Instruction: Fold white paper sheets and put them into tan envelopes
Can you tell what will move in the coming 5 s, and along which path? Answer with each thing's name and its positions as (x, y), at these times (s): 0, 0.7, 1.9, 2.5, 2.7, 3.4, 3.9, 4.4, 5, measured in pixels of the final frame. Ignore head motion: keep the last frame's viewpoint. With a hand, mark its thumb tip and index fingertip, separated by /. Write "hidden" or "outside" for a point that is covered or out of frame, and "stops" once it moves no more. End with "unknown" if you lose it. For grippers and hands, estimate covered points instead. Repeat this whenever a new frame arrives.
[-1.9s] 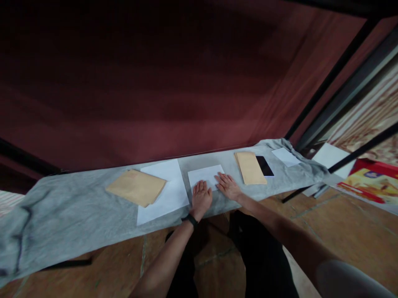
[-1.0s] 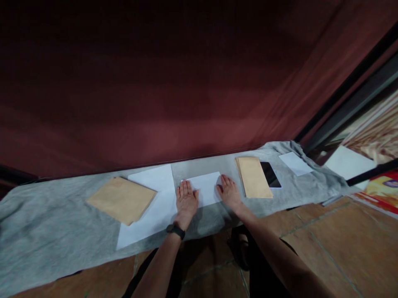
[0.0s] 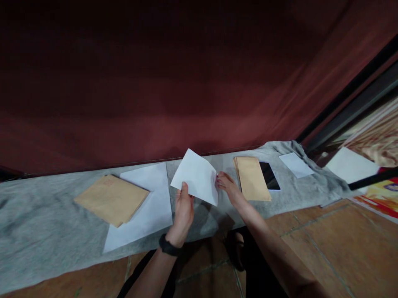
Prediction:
folded white paper sheet: (197, 176) (203, 188) (204, 191) stops
left hand: (183, 183)/(189, 177) (188, 195)/(179, 184) (200, 192)/(194, 181) (205, 201)/(201, 186) (207, 208)/(205, 192) (202, 202)/(197, 188) (202, 192)/(197, 180) (199, 198)/(192, 185) (212, 214)/(207, 198)
right hand: (220, 176)/(217, 176) (220, 186)/(218, 185) (207, 189)/(208, 177) (208, 196)/(209, 183) (205, 204)/(206, 189) (218, 192)/(220, 180) (208, 188)/(210, 177) (216, 189)/(221, 177) (213, 207)/(213, 192)

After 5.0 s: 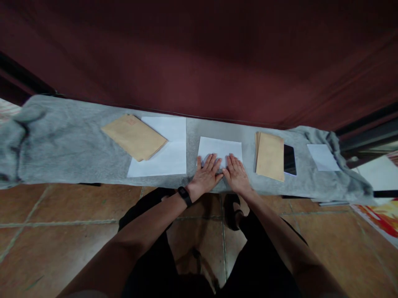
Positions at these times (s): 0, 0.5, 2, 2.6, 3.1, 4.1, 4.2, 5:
folded white paper sheet: (220, 154) (220, 154) (219, 153) (219, 153) (220, 153) (220, 154) (221, 154) (234, 141)
left hand: (222, 175)/(221, 160) (222, 176)/(215, 159) (209, 150)/(203, 139) (214, 151)/(210, 140) (216, 163)/(215, 150) (204, 156)/(199, 143) (203, 155)/(196, 142) (220, 156)/(215, 144)
right hand: (224, 170)/(227, 157) (231, 169)/(237, 157) (232, 152)/(240, 146) (224, 151)/(230, 142) (224, 159)/(227, 149) (216, 169)/(222, 156) (212, 171)/(218, 157) (244, 147)/(241, 145)

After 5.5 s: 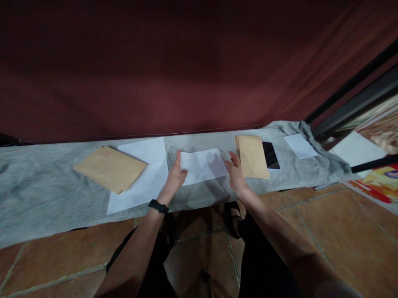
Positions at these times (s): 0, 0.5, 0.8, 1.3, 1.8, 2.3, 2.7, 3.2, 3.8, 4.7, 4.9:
left hand: (186, 171)/(179, 151) (201, 178)/(201, 165) (201, 178)/(196, 165) (193, 176)/(185, 165) (204, 186)/(204, 170) (203, 185)/(196, 171) (202, 181)/(195, 168) (200, 168)/(199, 158) (197, 164)/(193, 154) (189, 167)/(181, 158) (199, 172)/(195, 159)

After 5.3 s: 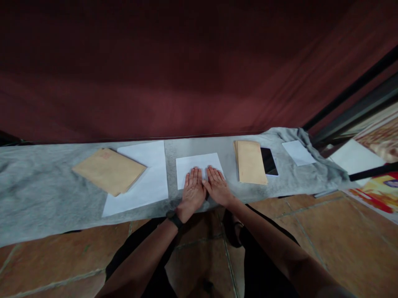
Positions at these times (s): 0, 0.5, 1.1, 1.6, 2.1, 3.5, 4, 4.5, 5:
left hand: (202, 184)/(201, 170) (199, 185)/(188, 171) (202, 194)/(200, 177) (202, 199)/(192, 181) (198, 186)/(191, 172) (199, 171)/(198, 159) (194, 168)/(188, 159) (187, 168)/(178, 160) (197, 176)/(196, 164)
right hand: (204, 182)/(206, 170) (210, 183)/(216, 169) (202, 189)/(204, 174) (210, 192)/(214, 176) (211, 181)/(216, 169) (200, 165)/(201, 158) (201, 165)/(204, 156) (212, 164)/(219, 156) (200, 174)/(202, 163)

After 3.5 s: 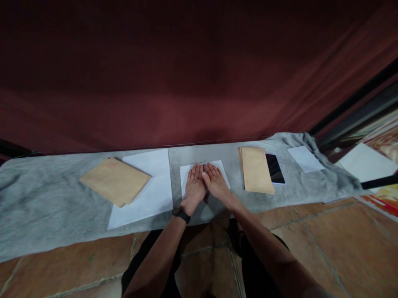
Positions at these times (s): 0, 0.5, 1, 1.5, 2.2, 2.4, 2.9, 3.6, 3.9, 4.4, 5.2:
folded white paper sheet: (204, 178) (203, 178) (203, 179) (204, 178) (203, 178) (204, 178) (203, 179) (203, 178) (203, 178) (203, 163) (199, 181)
left hand: (203, 179)/(202, 167) (198, 177)/(192, 167) (191, 177)/(182, 168) (202, 185)/(200, 173) (201, 184)/(190, 171) (201, 184)/(192, 171) (207, 191)/(205, 178) (202, 187)/(194, 174) (201, 185)/(194, 173) (172, 167)/(170, 157) (188, 214)/(196, 192)
right hand: (204, 174)/(205, 167) (205, 174)/(208, 164) (216, 173)/(223, 164) (204, 183)/(206, 172) (220, 179)/(226, 169) (218, 181)/(221, 169) (210, 189)/(210, 176) (223, 180)/(227, 172) (222, 178)/(224, 179) (218, 183)/(210, 182) (216, 190)/(213, 193)

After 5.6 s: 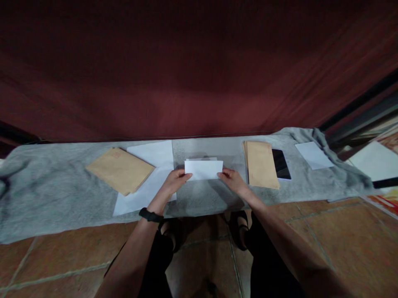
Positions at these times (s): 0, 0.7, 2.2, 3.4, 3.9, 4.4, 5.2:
left hand: (194, 175)/(193, 177) (194, 185)/(192, 186) (191, 168)/(190, 160) (207, 172)/(206, 163) (209, 178)/(205, 165) (207, 178)/(202, 165) (222, 197)/(221, 183)
right hand: (219, 174)/(217, 179) (218, 181)/(222, 188) (217, 169)/(222, 172) (209, 178)/(207, 167) (212, 176)/(213, 164) (218, 172)/(219, 162) (211, 173)/(208, 166)

